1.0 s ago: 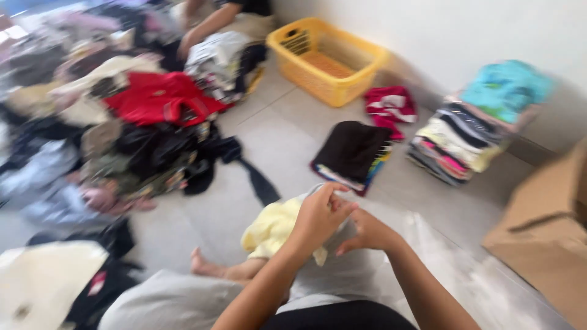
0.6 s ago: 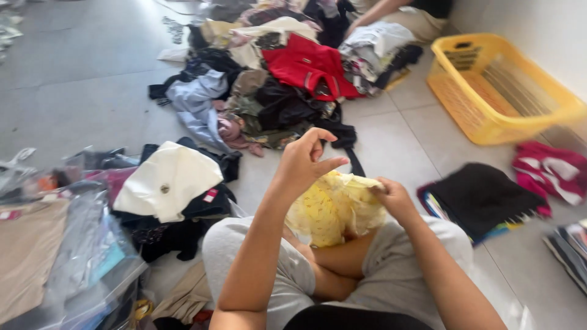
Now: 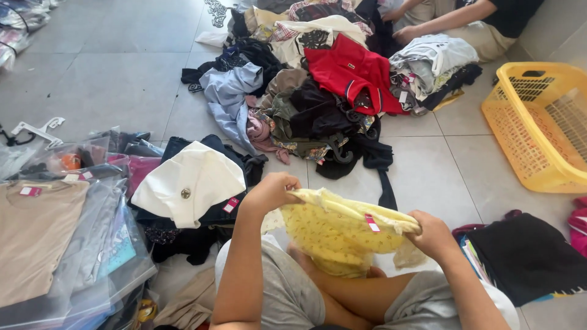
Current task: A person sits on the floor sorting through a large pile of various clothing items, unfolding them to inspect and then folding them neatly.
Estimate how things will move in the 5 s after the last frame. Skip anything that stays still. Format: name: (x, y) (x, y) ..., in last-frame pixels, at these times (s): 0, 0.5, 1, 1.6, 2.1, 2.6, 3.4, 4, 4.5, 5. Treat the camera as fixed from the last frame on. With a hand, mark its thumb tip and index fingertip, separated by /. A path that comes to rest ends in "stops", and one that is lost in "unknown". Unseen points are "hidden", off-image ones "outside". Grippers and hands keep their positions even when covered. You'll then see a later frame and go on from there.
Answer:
yellow patterned top: (341, 231) (384, 192) (443, 150) (360, 210) (361, 202) (355, 202) (365, 191) (360, 193) (359, 192) (356, 196)
left hand: (300, 205)/(298, 197) (329, 144)/(330, 144) (367, 110)/(367, 107) (285, 190)/(292, 186) (335, 230)/(356, 211) (320, 215)/(317, 212) (298, 168)/(297, 162) (301, 218)/(305, 215) (307, 202)/(301, 204) (297, 213)/(290, 209)
right hand: (405, 232)/(405, 219) (477, 178)/(472, 162) (541, 192)/(542, 185) (321, 249)/(325, 250) (333, 228)/(334, 221) (368, 234)/(362, 229) (439, 192)/(440, 176) (440, 225)/(435, 219) (423, 217)/(426, 216) (409, 230)/(424, 210)

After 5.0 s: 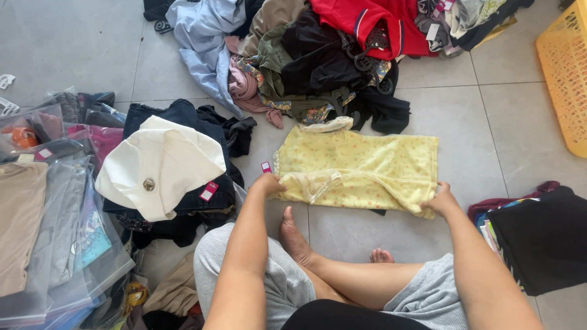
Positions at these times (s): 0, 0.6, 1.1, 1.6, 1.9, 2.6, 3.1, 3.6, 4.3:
yellow patterned top: (358, 171) (357, 173) (357, 180) (357, 183) (358, 184) (362, 179) (362, 182) (366, 190) (392, 195)
left hand: (288, 190)/(282, 184) (287, 195)/(282, 188) (277, 207)/(268, 196) (303, 219)/(312, 205) (307, 187)/(307, 187) (314, 142)/(314, 125) (312, 135)/(314, 132) (303, 175)/(303, 171) (323, 167)/(325, 162)
right hand: (417, 206)/(438, 182) (422, 211)/(441, 180) (435, 232)/(441, 204) (415, 214)/(422, 192) (423, 206)/(423, 202) (425, 166)/(426, 146) (437, 159)/(441, 160) (437, 189)/(444, 194) (456, 175)/(466, 179)

